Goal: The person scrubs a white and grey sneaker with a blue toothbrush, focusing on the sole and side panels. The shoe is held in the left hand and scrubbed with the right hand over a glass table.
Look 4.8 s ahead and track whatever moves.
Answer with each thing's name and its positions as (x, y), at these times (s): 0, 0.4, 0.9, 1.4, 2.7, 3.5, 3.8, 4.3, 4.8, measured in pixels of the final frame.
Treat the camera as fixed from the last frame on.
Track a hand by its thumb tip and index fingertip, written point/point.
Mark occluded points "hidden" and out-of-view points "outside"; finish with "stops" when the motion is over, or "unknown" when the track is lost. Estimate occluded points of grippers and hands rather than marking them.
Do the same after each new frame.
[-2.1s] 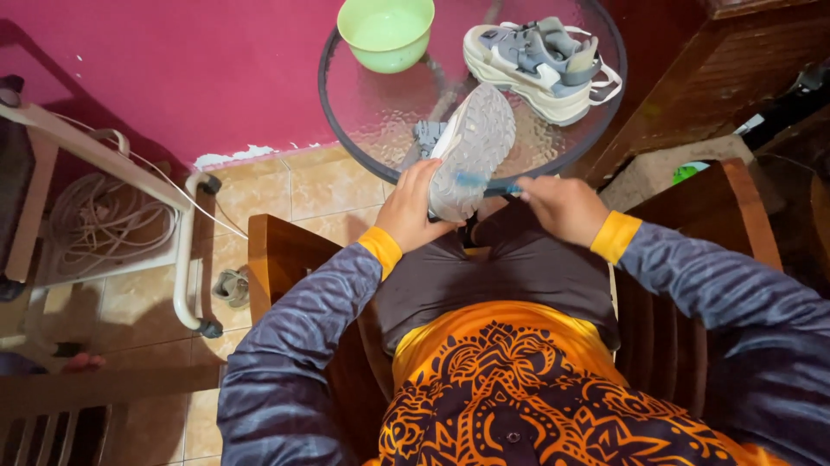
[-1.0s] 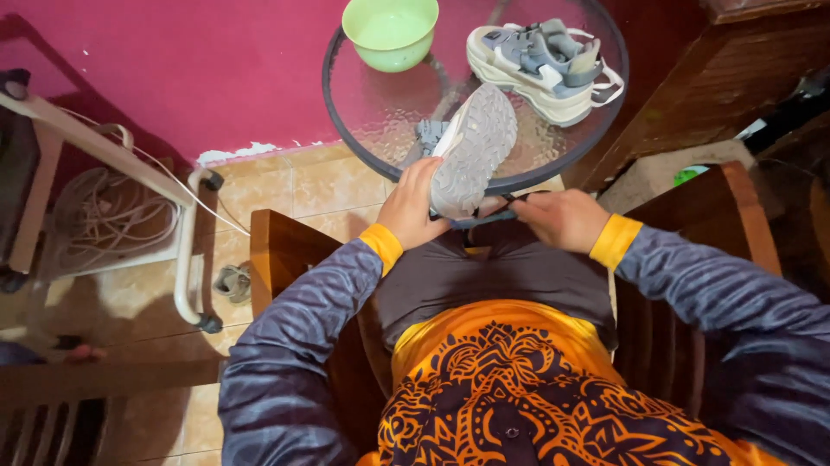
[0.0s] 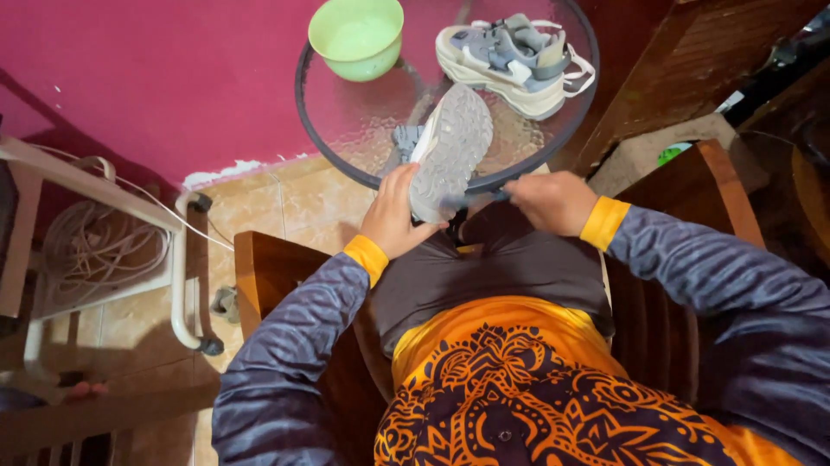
blue toothbrush: (477, 198) (474, 207) (489, 152) (459, 202) (460, 191) (459, 187) (456, 213) (470, 177) (461, 198)
right hand: (511, 200)/(513, 196) (508, 206)/(504, 200) (520, 175)/(515, 169) (492, 212)/(486, 201) (495, 207)/(484, 193) (497, 206)/(484, 193) (483, 226)/(472, 209) (499, 195)/(488, 180) (487, 212)/(477, 196)

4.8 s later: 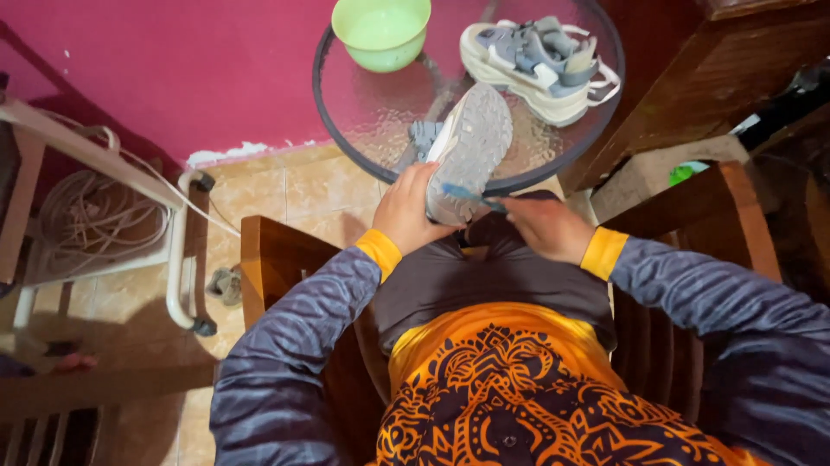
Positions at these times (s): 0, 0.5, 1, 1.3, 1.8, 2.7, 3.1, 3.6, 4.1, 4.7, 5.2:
blue toothbrush: (477, 199) (484, 198) (486, 202) (497, 180) (494, 191) (492, 196) (489, 203) (483, 203) (484, 198) (484, 199) (483, 204)
right hand: (503, 216)/(494, 199) (519, 216)/(511, 203) (518, 216)/(510, 200) (525, 202)/(519, 186) (528, 205)/(519, 190) (529, 210)/(519, 197) (519, 217)/(512, 203) (512, 215)/(507, 202) (515, 212)/(510, 199) (516, 215)/(508, 203) (514, 219)/(507, 205)

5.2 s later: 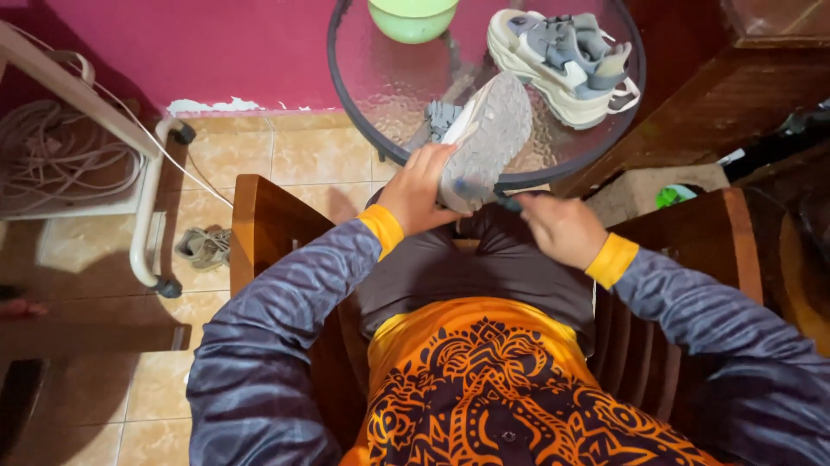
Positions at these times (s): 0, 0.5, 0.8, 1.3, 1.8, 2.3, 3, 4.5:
blue toothbrush: (494, 197) (493, 204) (499, 199) (505, 194) (498, 187) (488, 182) (484, 188) (501, 178)
right hand: (524, 215)/(518, 201) (522, 221)/(516, 207) (531, 216)/(527, 203) (535, 208)/(530, 197) (527, 206)/(524, 190) (523, 204)/(515, 190) (519, 209)/(511, 194) (523, 201)/(517, 181)

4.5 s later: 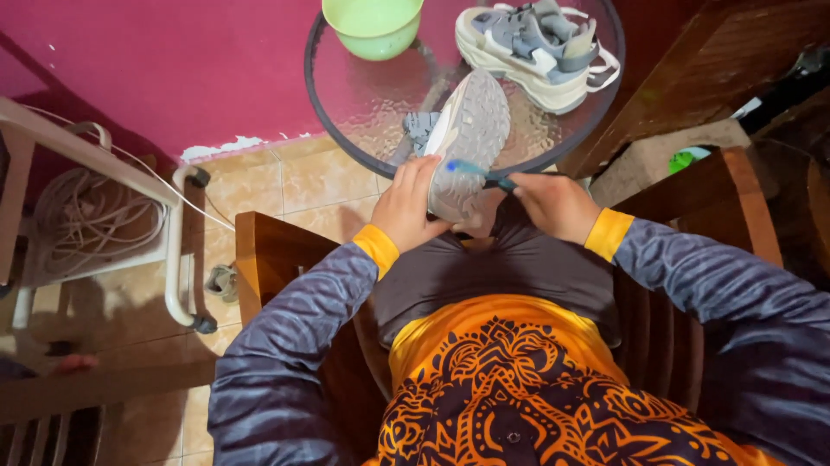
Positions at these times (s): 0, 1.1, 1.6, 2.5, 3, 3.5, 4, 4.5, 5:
blue toothbrush: (484, 176) (470, 192) (482, 176) (468, 203) (494, 151) (470, 191) (485, 160) (474, 182) (479, 176)
right hand: (509, 196)/(501, 177) (508, 204)/(499, 190) (518, 190)/(514, 179) (513, 210)/(499, 194) (524, 178)/(514, 163) (506, 204)/(499, 189) (519, 185)/(512, 170) (513, 198)/(507, 185) (522, 198)/(515, 186)

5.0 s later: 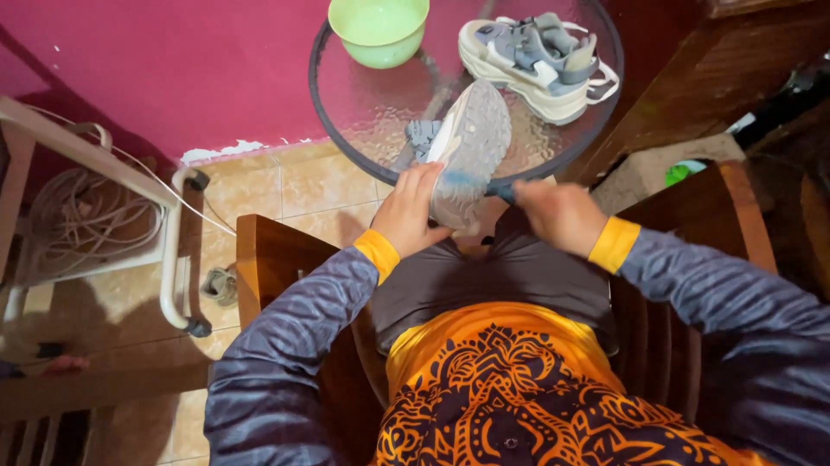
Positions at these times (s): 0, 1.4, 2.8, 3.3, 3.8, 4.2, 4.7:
blue toothbrush: (482, 185) (496, 169) (485, 192) (486, 191) (486, 190) (493, 175) (481, 190)

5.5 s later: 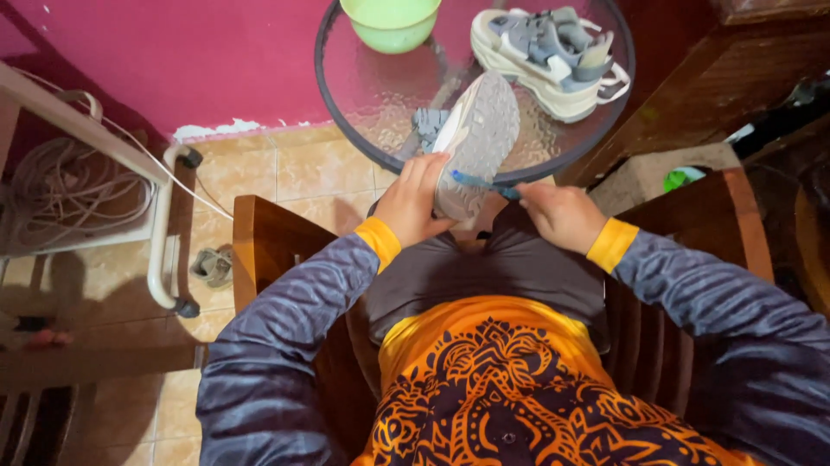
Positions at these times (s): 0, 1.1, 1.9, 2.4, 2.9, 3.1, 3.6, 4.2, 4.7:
blue toothbrush: (489, 186) (485, 187) (500, 166) (500, 169) (487, 194) (502, 173) (511, 166) (510, 172) (503, 192)
right hand: (524, 204)/(520, 190) (518, 205)/(512, 191) (531, 192)/(527, 181) (529, 192)/(525, 179) (517, 213)/(511, 197) (532, 195)/(528, 184) (541, 188)/(538, 181) (543, 188)/(538, 178) (536, 198)/(531, 191)

